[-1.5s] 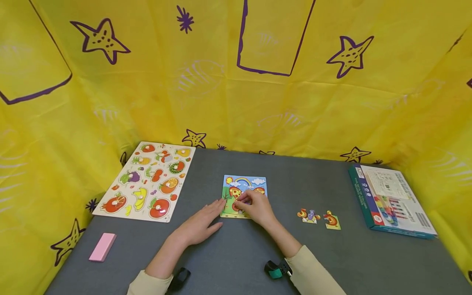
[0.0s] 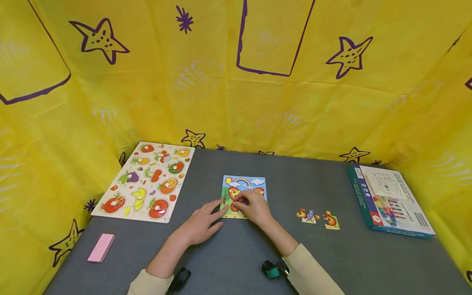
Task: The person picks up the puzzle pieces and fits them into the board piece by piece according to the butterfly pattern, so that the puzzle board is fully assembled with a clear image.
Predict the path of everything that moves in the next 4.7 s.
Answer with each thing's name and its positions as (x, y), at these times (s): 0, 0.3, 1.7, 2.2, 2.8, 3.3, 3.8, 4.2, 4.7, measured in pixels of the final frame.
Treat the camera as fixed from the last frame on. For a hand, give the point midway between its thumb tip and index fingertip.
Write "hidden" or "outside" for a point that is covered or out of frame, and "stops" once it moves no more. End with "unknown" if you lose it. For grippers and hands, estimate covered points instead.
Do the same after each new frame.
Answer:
purple butterfly body puzzle piece: (308, 216) (308, 216) (308, 216) (308, 216) (308, 216) (309, 215) (286, 210) (256, 207) (245, 206)
right hand: (231, 205) (231, 205) (230, 210) (234, 210) (308, 215) (312, 217) (292, 208) (263, 207) (249, 204)

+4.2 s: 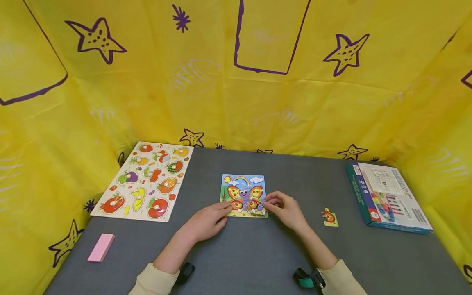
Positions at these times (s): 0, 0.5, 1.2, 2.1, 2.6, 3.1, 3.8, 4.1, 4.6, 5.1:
purple butterfly body puzzle piece: (255, 206) (244, 204) stops
right hand: (262, 205) (248, 202) (245, 204) (245, 204) (244, 204) (244, 207) (251, 206) (281, 204) (322, 213) (328, 219)

